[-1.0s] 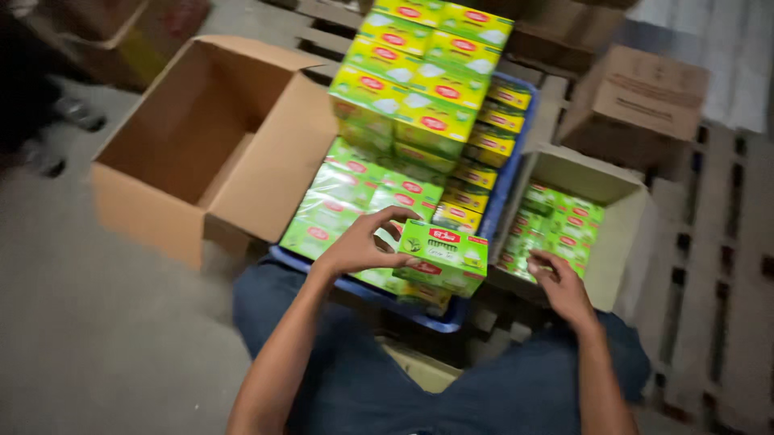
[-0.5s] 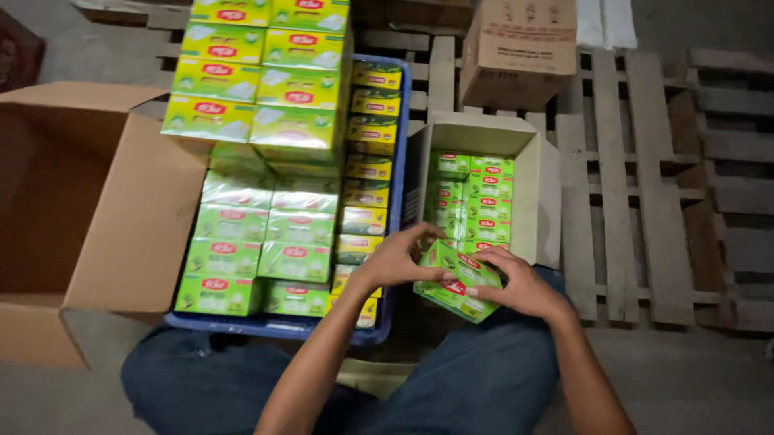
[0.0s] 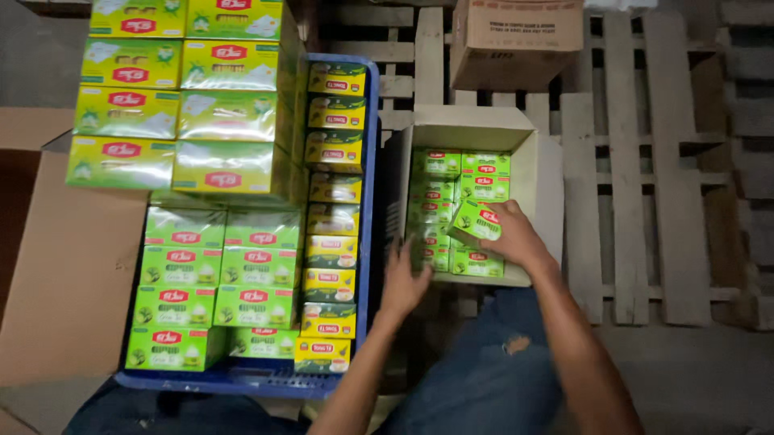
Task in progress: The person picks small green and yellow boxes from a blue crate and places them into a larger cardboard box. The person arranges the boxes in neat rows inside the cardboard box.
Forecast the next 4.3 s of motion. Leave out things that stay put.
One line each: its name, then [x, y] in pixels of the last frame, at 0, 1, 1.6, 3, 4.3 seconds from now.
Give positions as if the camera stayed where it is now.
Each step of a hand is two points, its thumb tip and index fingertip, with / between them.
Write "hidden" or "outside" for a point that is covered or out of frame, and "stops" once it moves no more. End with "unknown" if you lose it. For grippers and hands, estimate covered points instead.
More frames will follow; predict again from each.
small green tea box: [480, 225] [442, 172] [441, 174] [431, 190] [431, 190]
left hand: [431, 265]/[413, 236] [439, 283]/[410, 249] [444, 285]/[412, 249] [231, 377]/[246, 345] [172, 333]/[179, 306]
right hand: [479, 247]/[485, 208] [438, 210]/[433, 176] [440, 211]/[433, 181] [426, 304]/[427, 299] [438, 304]/[436, 295]

